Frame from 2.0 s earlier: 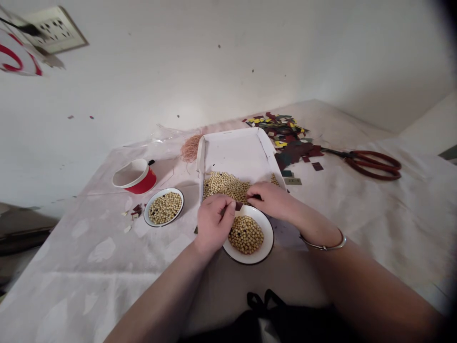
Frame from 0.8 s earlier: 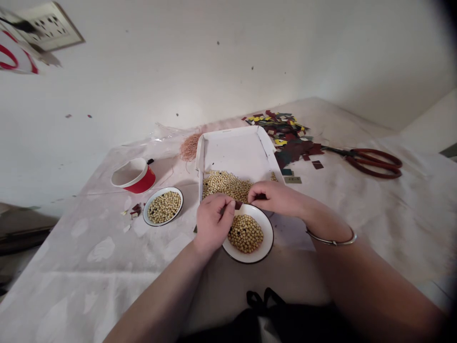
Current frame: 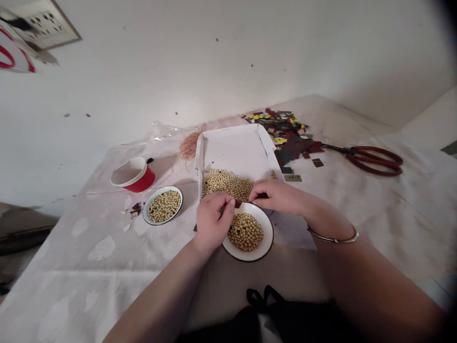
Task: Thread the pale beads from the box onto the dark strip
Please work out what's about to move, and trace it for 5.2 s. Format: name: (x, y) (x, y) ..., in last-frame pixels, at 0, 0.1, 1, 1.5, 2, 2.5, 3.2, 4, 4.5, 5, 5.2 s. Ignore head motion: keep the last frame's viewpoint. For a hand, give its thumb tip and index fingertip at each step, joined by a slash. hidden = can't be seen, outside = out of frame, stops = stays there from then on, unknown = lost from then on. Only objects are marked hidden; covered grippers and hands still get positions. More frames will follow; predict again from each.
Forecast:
right hand: (255, 202)/(251, 205) (256, 203)/(253, 205) (239, 204)/(232, 197) (238, 206)/(238, 203) (236, 205)/(236, 203) (236, 205)/(236, 203) (251, 194)/(250, 198) (249, 199)/(247, 204) (248, 198)/(249, 204) (256, 201)/(253, 204) (256, 201)/(252, 204)

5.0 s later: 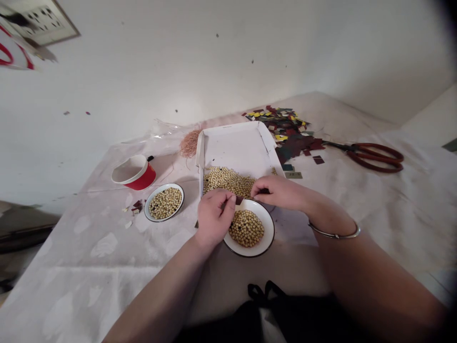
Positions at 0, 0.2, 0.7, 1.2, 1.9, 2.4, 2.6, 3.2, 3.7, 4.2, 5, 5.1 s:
right hand: (257, 197)/(254, 201) (257, 197)/(252, 201) (260, 188)/(260, 193) (253, 193)/(253, 198) (251, 196)/(251, 199) (243, 198)/(244, 200) (240, 200)/(242, 199) (236, 208)/(238, 198) (246, 192)/(249, 201) (252, 197)/(250, 201) stops

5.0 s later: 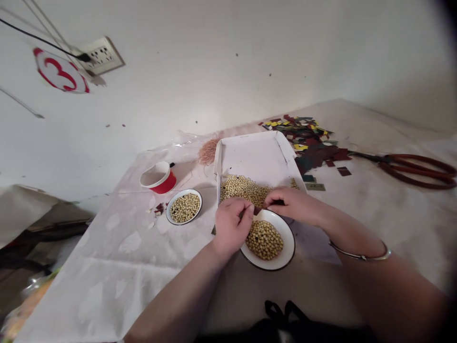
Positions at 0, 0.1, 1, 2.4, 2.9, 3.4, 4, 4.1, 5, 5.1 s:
right hand: (269, 208)/(267, 211) (269, 208)/(268, 210) (278, 193)/(275, 192) (257, 211)/(260, 205) (268, 197)/(267, 193) (273, 200)/(271, 203) (273, 196)/(267, 196) (267, 197)/(263, 194) (256, 211)/(254, 201) (256, 211)/(255, 199)

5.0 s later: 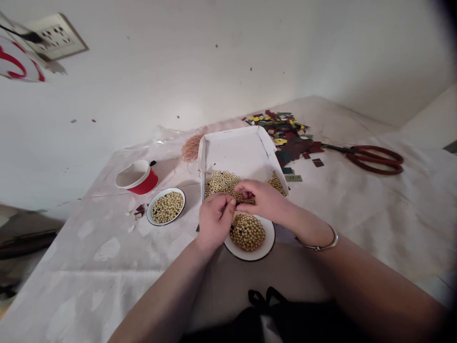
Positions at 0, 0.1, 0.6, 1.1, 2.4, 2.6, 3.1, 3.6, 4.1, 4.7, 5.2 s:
right hand: (239, 207)/(237, 196) (239, 206)/(237, 194) (247, 189)/(243, 183) (257, 192)/(256, 196) (236, 208)/(238, 200) (238, 205)/(237, 196) (255, 193)/(254, 193) (258, 192)/(254, 194) (257, 192)/(257, 195) (240, 206)/(242, 201) (238, 206)/(241, 199)

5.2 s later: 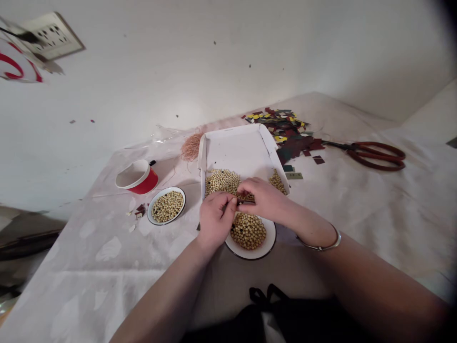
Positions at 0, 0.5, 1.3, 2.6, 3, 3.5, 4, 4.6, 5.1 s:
right hand: (239, 205)/(241, 198) (256, 184)/(253, 184) (243, 199)/(245, 200) (238, 207)/(244, 202) (236, 208)/(242, 200) (237, 211)/(240, 199) (237, 211)/(238, 197) (238, 212)/(238, 193) (249, 188)/(247, 183)

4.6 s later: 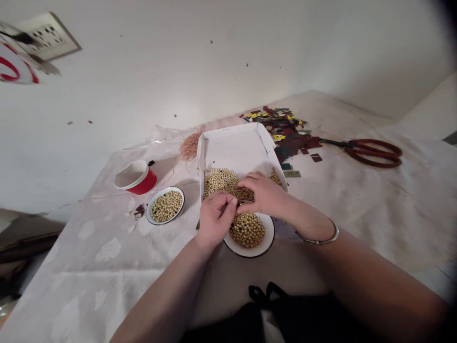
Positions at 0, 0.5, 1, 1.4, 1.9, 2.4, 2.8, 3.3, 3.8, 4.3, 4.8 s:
small dark red strip: (236, 191) (236, 191) (241, 190) hidden hidden hidden (226, 196) (229, 199) (231, 198) stops
left hand: (236, 200)/(236, 210) (235, 200)/(238, 206) (234, 200)/(237, 205) (234, 200)/(237, 205) (241, 208)/(233, 191) (245, 213)/(246, 211) (221, 195)/(220, 198) (224, 196)/(223, 194) (226, 196)/(229, 194) stops
right hand: (236, 211)/(236, 192) (247, 187)/(245, 182) (248, 191)/(239, 186) (245, 187)/(245, 192) (237, 185)/(249, 198) (233, 194)/(240, 212) (250, 179)/(250, 183) (254, 189)/(253, 193) (238, 194)/(235, 196) (234, 201)/(236, 196) (234, 205)/(236, 197)

